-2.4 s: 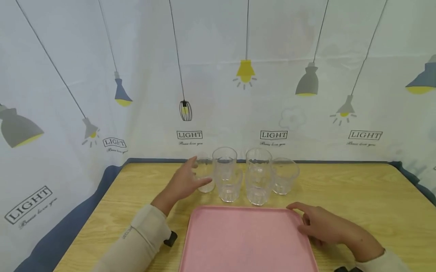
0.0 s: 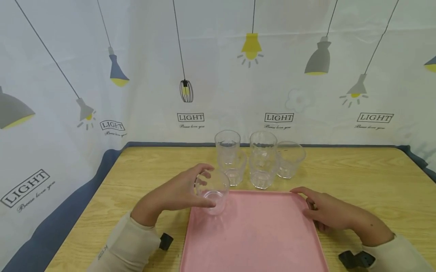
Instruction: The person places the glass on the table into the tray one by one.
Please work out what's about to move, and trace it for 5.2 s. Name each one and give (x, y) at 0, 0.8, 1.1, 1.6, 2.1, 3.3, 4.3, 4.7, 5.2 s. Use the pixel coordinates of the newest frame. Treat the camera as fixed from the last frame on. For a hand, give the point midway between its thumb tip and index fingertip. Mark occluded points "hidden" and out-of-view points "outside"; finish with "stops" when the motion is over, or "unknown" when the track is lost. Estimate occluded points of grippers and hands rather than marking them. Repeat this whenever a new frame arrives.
clear glass tumbler: (233, 169) (233, 169) (233, 169) (233, 169) (233, 169) (234, 169) (233, 160) (233, 156) (237, 165)
left hand: (216, 183) (216, 183) (214, 184) (221, 168) (230, 157) (232, 159) (231, 154) (233, 148) (236, 157)

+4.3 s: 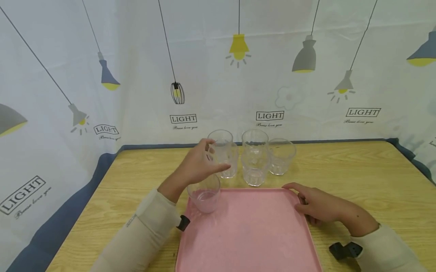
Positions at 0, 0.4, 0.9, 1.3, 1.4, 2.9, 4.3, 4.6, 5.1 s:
clear glass tumbler: (224, 159) (224, 154) (227, 163) (226, 186) (225, 192) (205, 232) (201, 233) stops
left hand: (223, 153) (224, 148) (226, 155) (224, 179) (223, 185) (205, 224) (201, 221) (197, 207) (183, 180)

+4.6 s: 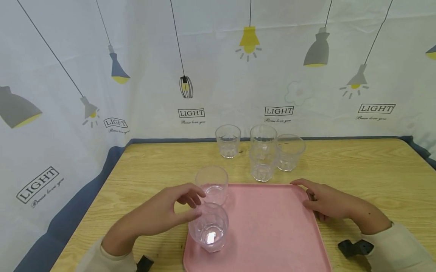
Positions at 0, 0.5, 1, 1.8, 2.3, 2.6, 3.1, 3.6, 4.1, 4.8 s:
left hand: (205, 201) (192, 175) (201, 180) (200, 189) (202, 188) stops
right hand: (291, 190) (291, 189) (291, 190) (288, 189) (287, 187) (287, 186) (296, 170) (294, 144) stops

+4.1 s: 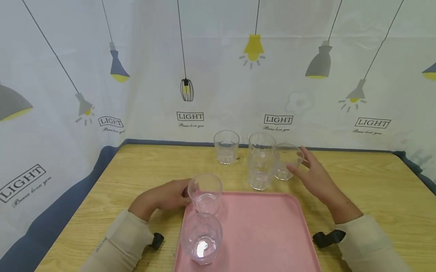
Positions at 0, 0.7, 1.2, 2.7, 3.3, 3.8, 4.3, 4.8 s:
clear glass tumbler: (287, 162) (288, 165) (290, 167) (291, 177) (284, 182) (275, 186) (265, 190) (257, 194)
right hand: (290, 153) (291, 155) (289, 157) (288, 168) (278, 173) (270, 177) (260, 181) (251, 184)

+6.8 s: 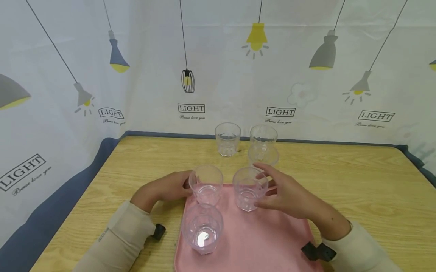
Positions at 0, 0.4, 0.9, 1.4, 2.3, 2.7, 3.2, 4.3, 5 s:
right hand: (252, 181) (250, 182) (253, 179) (259, 172) (265, 165) (267, 159) (268, 152) (261, 152) (264, 153)

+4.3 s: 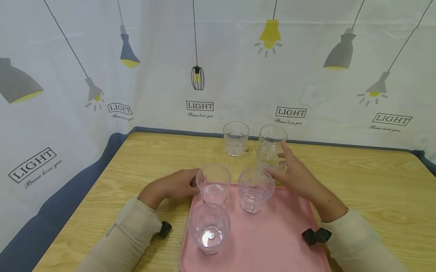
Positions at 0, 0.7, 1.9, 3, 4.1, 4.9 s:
clear glass tumbler: (270, 162) (273, 163) (278, 165) (290, 165) (299, 189) (274, 213)
right hand: (271, 153) (273, 154) (275, 161) (282, 156) (288, 180) (263, 206)

